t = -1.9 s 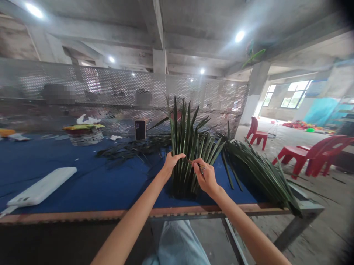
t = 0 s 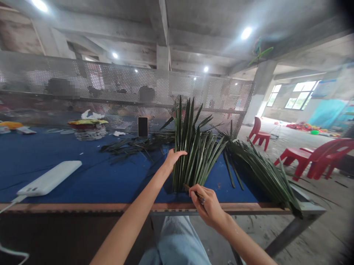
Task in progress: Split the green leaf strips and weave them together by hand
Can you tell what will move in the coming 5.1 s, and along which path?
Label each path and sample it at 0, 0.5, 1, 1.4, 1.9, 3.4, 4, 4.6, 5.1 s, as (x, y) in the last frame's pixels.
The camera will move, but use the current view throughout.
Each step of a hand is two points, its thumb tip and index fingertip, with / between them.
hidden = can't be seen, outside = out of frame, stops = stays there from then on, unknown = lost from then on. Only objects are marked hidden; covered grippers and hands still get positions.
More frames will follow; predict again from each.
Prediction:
small knife with wooden handle: (194, 193) (193, 201) (215, 173) (172, 167) (173, 175) stops
green palm frond section with long tips: (184, 146) (179, 146) (173, 154) (160, 159) (161, 162) (167, 167) (178, 166) (189, 164) (190, 155)
fanned green palm frond section: (205, 157) (203, 157) (203, 157) (203, 157) (202, 155) (262, 167) hidden hidden hidden
left hand: (187, 153)/(185, 152) (186, 150)/(183, 149) (180, 153)/(182, 153) (171, 157)/(171, 162) (171, 159)/(169, 167) (178, 166)/(176, 169) (184, 167)/(183, 169) (177, 162)/(176, 157) (189, 139)/(189, 134)
right hand: (193, 194)/(190, 196) (193, 203)/(189, 206) (212, 178)/(207, 176) (170, 178)/(169, 173) (185, 167)/(212, 157) (266, 169)/(271, 162) (209, 167)/(204, 172) (200, 167)/(204, 167) (195, 162)/(192, 161)

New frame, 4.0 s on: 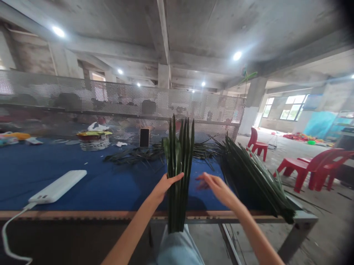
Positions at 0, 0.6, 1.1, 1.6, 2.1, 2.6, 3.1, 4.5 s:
green palm frond section with long tips: (179, 174) (189, 173) (189, 164) (181, 180) (190, 185) (189, 184) (188, 183) (167, 167)
left hand: (184, 175)/(183, 177) (178, 170)/(177, 166) (189, 149)/(189, 145) (192, 168)/(192, 167) (196, 173)/(193, 172) (197, 172)/(193, 175) (200, 176)/(197, 179) (170, 158)/(170, 158)
right hand: (206, 175)/(202, 180) (199, 176)/(203, 176) (194, 171)/(192, 170) (189, 174)/(189, 182) (200, 171)/(199, 174) (196, 177)/(193, 175) (199, 174)/(200, 178) (175, 182)/(177, 176)

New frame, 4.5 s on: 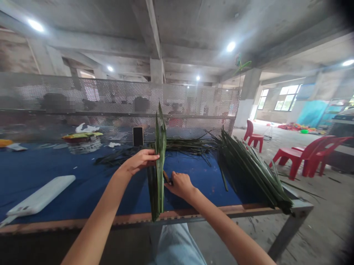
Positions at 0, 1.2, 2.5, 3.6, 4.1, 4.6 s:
small knife with wooden handle: (167, 178) (199, 179) (191, 187) (190, 190) (190, 193) (191, 195)
green palm frond section with long tips: (158, 168) (172, 179) stops
left hand: (162, 158)/(162, 157) (182, 172)/(180, 173) (182, 173)/(180, 174) stops
right hand: (170, 181)/(172, 175) (202, 183)/(199, 180) (192, 189)/(187, 186) (189, 189)/(185, 188) (189, 191)/(184, 190) (190, 195)/(186, 193)

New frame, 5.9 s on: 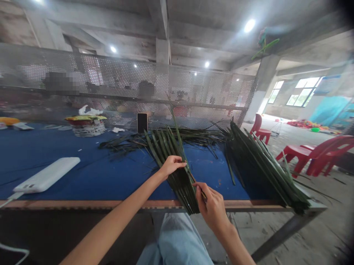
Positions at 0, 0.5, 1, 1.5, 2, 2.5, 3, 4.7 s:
small knife with wooden handle: (199, 188) (199, 191) (201, 194) (203, 199) (207, 202) (212, 210) (218, 231) hidden
left hand: (188, 164)/(186, 165) (188, 164)/(186, 166) (189, 164)/(186, 165) (189, 164)/(186, 165) (189, 164)/(186, 164) (189, 164)/(186, 164) (189, 164)/(187, 163) (181, 159)/(179, 162)
right hand: (199, 189)/(194, 187) (199, 192)/(194, 188) (201, 194)/(195, 191) (203, 200)/(197, 197) (206, 203)/(201, 200) (212, 211)/(205, 209) (219, 231)/(211, 229) unknown

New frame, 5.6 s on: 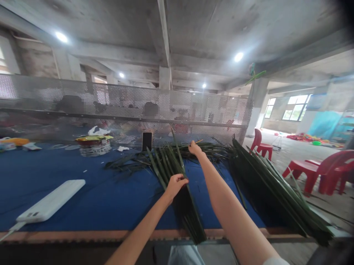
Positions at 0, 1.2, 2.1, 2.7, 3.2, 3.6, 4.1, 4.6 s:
small knife with wooden handle: (196, 143) (219, 191) (211, 198) (210, 198) (208, 199) (209, 200) (211, 204) (213, 209)
left hand: (189, 180)/(186, 183) (196, 194)/(198, 187) (199, 199)/(200, 189) (198, 198)/(201, 189) (194, 194)/(201, 190) stops
right hand: (189, 145)/(191, 144) (219, 186)/(216, 192) (207, 196)/(205, 199) (207, 195)/(206, 200) (207, 193)/(204, 199) (208, 194)/(205, 200) (209, 197)/(206, 203) (212, 201)/(208, 207)

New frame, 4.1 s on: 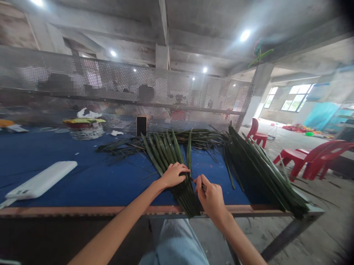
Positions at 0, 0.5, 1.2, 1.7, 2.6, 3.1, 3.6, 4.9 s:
small knife with wooden handle: (200, 185) (202, 189) (204, 197) (205, 201) (210, 216) (215, 235) (229, 244) (216, 175)
left hand: (184, 177)/(191, 173) (183, 176)/(191, 173) (185, 175)/(191, 173) (190, 177)/(192, 173) (190, 177)/(192, 173) (190, 178)/(192, 172) (189, 177)/(192, 172) (182, 168)/(185, 162)
right hand: (199, 179)/(195, 184) (201, 182)/(197, 187) (203, 190)/(199, 195) (205, 195)/(200, 200) (209, 211)/(203, 213) (215, 232)/(208, 231) (238, 245)/(229, 254) (188, 176)/(185, 175)

